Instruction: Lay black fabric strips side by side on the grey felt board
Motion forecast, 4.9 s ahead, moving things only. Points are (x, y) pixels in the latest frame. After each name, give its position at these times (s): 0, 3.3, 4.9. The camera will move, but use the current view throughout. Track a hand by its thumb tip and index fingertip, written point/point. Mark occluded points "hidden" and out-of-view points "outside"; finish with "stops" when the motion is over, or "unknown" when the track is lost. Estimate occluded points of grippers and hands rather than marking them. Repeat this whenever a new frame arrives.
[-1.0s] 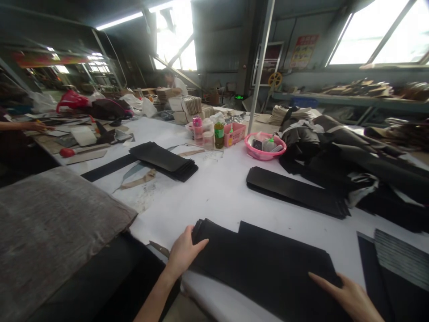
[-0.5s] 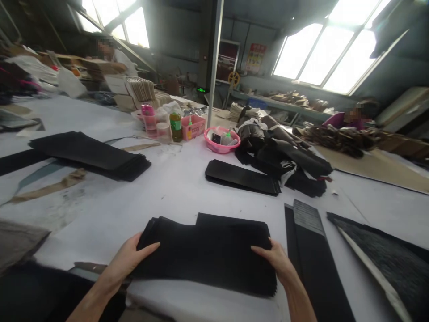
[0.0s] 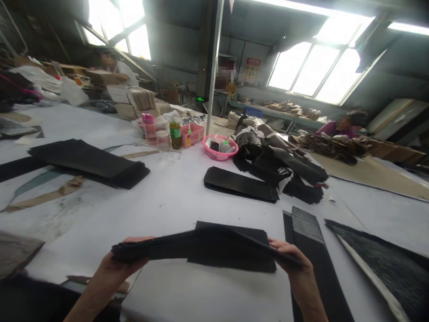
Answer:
stack of black fabric strips: (206, 243) (104, 163) (97, 160)
right hand: (275, 257)/(276, 249) (118, 161)/(123, 158) (121, 159)/(121, 160)

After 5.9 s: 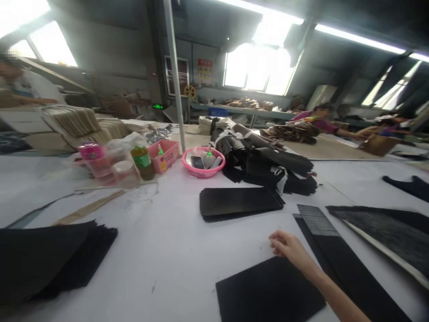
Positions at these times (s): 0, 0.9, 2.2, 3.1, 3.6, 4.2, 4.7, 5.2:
stack of black fabric strips: (240, 202) (229, 205) (238, 233) (205, 321) (197, 320) (198, 318) (202, 312) (201, 314)
right hand: (269, 238)/(269, 240) (272, 196)/(275, 199) (320, 285)/(310, 277) outside outside outside outside outside

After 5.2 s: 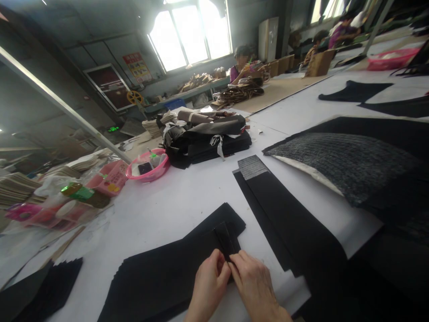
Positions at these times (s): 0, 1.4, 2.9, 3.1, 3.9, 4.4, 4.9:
left hand: (225, 262)/(223, 270) (230, 250)/(223, 263) (224, 253)/(219, 265) (226, 253)/(217, 264) (220, 255)/(218, 263) (222, 252)/(212, 264) (221, 252)/(220, 245)
right hand: (234, 263)/(231, 267) (238, 269)/(233, 261) (228, 267)/(224, 255) (227, 269)/(223, 259) (235, 270)/(230, 256) (227, 274)/(218, 263) (239, 265)/(235, 258)

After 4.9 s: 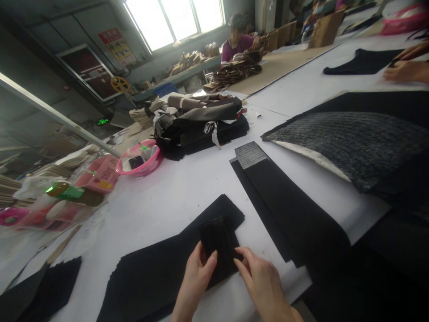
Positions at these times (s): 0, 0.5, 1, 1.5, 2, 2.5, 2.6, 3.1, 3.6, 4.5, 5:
stack of black fabric strips: (164, 271) (164, 272) (164, 272) (164, 272) (164, 273) (163, 273) (163, 273) (162, 272) (162, 273) (152, 289) (136, 301)
left hand: (219, 248)/(217, 240) (218, 249)/(219, 244) (218, 249)/(219, 242) (219, 249)/(219, 244) (223, 250)/(221, 244) (219, 249)/(219, 244) (220, 249)/(220, 243) (219, 249)/(219, 243) (220, 248)/(218, 242) (159, 296)/(163, 278) (134, 318)/(144, 290)
right hand: (238, 259)/(234, 251) (230, 264)/(227, 256) (231, 267)/(231, 252) (226, 273)/(222, 259) (226, 280)/(219, 261) (237, 262)/(236, 249) (236, 264)/(237, 247) (229, 268)/(228, 256) (229, 287)/(218, 261) (230, 244)/(233, 239) (212, 247)/(217, 252)

